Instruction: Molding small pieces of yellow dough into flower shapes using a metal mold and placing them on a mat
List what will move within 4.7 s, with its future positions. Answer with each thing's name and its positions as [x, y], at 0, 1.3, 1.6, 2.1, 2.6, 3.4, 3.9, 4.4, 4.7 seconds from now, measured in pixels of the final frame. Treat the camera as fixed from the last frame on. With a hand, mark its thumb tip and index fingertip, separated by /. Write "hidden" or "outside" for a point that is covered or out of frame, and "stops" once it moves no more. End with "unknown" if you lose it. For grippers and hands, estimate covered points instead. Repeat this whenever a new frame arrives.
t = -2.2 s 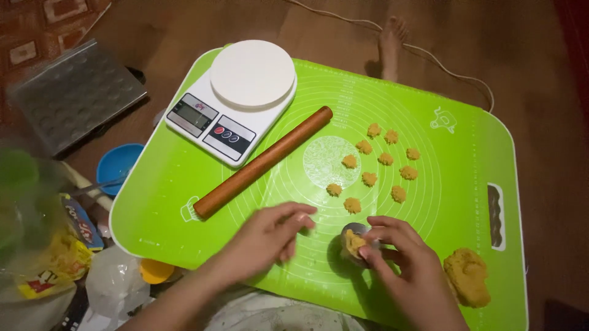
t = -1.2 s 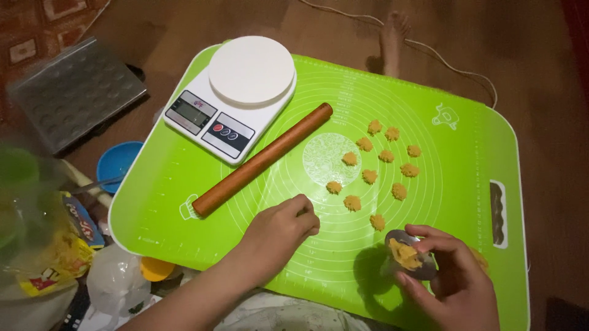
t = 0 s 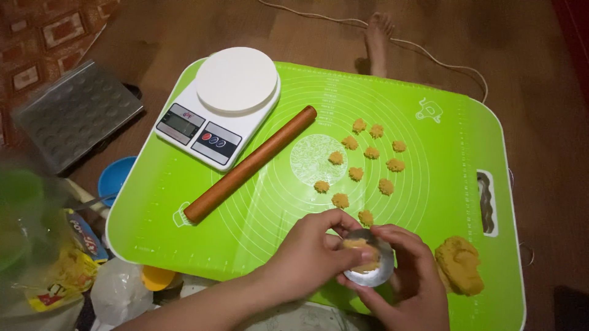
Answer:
metal mold filled with yellow dough: [366, 257] [404, 233] [467, 177] [463, 155] [447, 152] [447, 153] [447, 152] [444, 152] [442, 153]
left hand: [370, 255]/[363, 240] [403, 232]/[387, 216] [465, 144]/[454, 166] [460, 170]/[460, 146] [439, 160]/[438, 147] [433, 158]/[438, 149] stops
right hand: [349, 287]/[381, 235] [392, 265]/[421, 197] [470, 165]/[444, 163] [463, 158]/[461, 150] [451, 148]/[451, 152] [449, 151]/[449, 163] [450, 148]/[455, 164] [449, 148]/[454, 166] [444, 148]/[450, 166]

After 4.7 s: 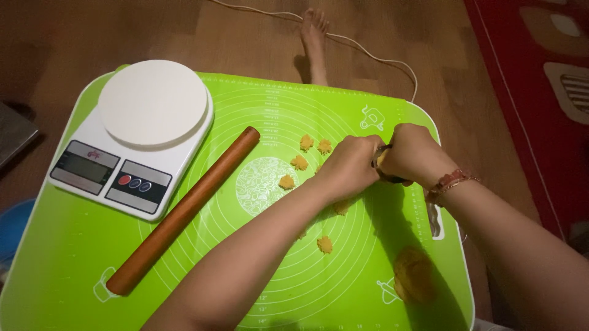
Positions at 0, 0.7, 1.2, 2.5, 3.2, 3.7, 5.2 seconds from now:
metal mold filled with yellow dough: [385, 162] [376, 120] [334, 187] [374, 211] [394, 193] [384, 186] [384, 193]
left hand: [378, 171]/[380, 159] [376, 148]/[372, 108] [338, 205]/[337, 181] [364, 226]/[370, 195] [391, 205]/[384, 187] [382, 199]/[381, 181] [385, 202]/[385, 185]
right hand: [386, 155]/[392, 172] [398, 121]/[377, 119] [349, 203]/[316, 184] [362, 209]/[379, 189] [399, 186]/[394, 172] [387, 181]/[388, 171] [387, 180]/[393, 180]

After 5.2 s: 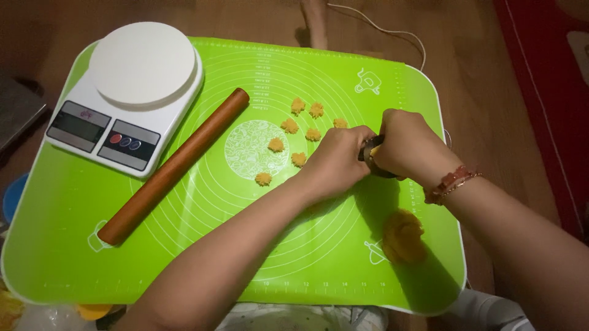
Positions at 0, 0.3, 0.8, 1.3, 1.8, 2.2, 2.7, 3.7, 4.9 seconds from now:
metal mold filled with yellow dough: [375, 155] [376, 154] [377, 155] [382, 147] [336, 127] [265, 242] [276, 250] [375, 228] [372, 175]
left hand: [375, 164]/[376, 147] [374, 162]/[378, 145] [382, 163]/[380, 148] [386, 156]/[384, 140] [331, 159]/[331, 118] [270, 260]/[274, 227] [277, 265]/[278, 239] [358, 238]/[369, 208] [365, 185]/[369, 165]
right hand: [379, 142]/[386, 143] [377, 139]/[386, 141] [380, 145]/[387, 144] [382, 141]/[392, 136] [341, 115]/[323, 111] [275, 263]/[262, 239] [280, 246]/[280, 245] [372, 226]/[363, 205] [375, 171]/[379, 162]

